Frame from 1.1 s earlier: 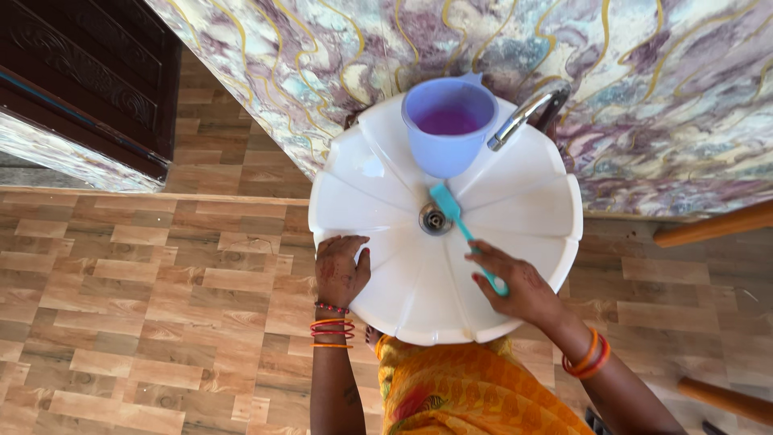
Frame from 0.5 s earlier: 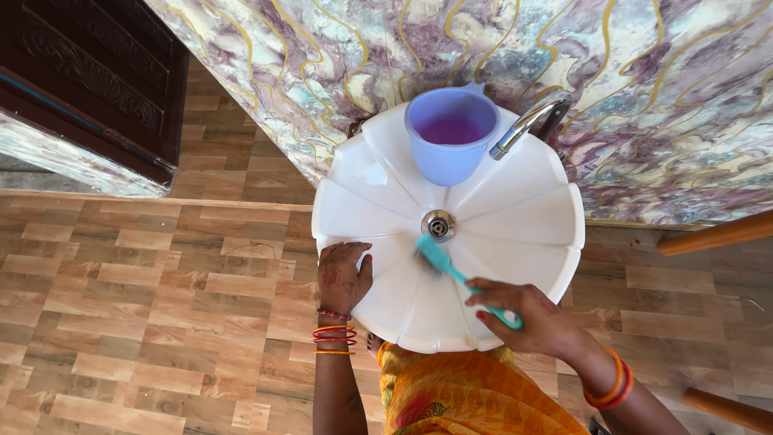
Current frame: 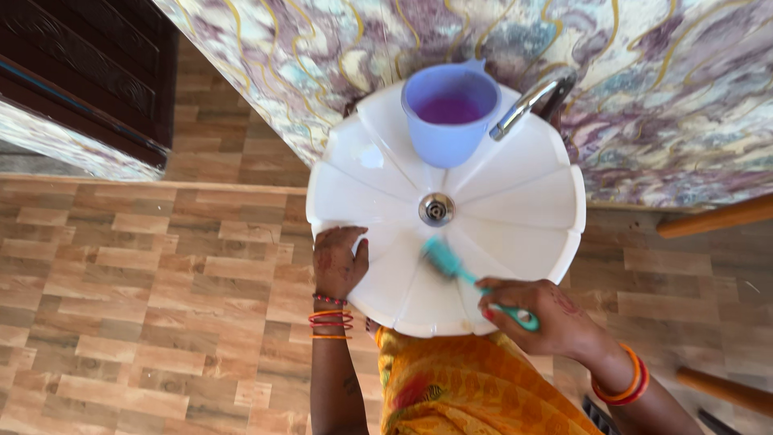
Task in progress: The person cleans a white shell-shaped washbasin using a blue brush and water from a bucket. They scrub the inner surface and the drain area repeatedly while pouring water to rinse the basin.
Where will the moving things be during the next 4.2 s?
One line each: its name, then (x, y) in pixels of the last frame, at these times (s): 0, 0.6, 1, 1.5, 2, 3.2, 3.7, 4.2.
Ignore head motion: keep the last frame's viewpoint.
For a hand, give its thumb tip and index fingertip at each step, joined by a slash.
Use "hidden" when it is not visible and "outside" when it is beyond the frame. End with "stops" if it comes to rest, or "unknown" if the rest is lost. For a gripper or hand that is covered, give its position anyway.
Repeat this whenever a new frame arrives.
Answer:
turquoise scrub brush: (472, 282) (450, 269) (432, 271) (437, 278) (467, 269) (501, 282) (495, 268) (495, 269)
left hand: (363, 239)/(365, 230) (363, 239)/(365, 230) (361, 238)/(363, 230) (355, 239)/(364, 230) (357, 238)/(364, 230) (360, 240)/(363, 231) (359, 241)/(362, 232) (381, 249)/(377, 232)
right hand: (494, 319)/(487, 309) (474, 299)/(460, 288) (462, 306)/(445, 291) (466, 317)/(448, 298) (485, 309)/(475, 291) (498, 325)/(498, 314) (493, 314)/(491, 306) (496, 305)/(498, 300)

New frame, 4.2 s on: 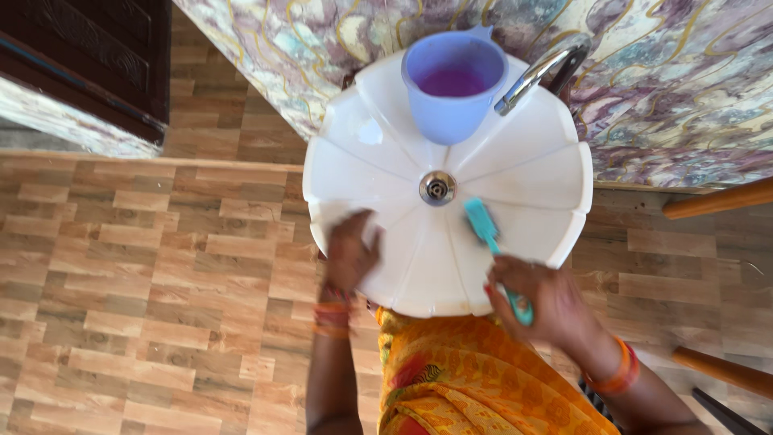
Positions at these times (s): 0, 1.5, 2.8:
turquoise scrub brush: (496, 253) (533, 246) (477, 220)
left hand: (380, 227)/(376, 209) (533, 287)/(540, 241) (487, 254)/(481, 212)
right hand: (496, 290)/(497, 284) (514, 291)/(518, 283) (489, 262)/(481, 249)

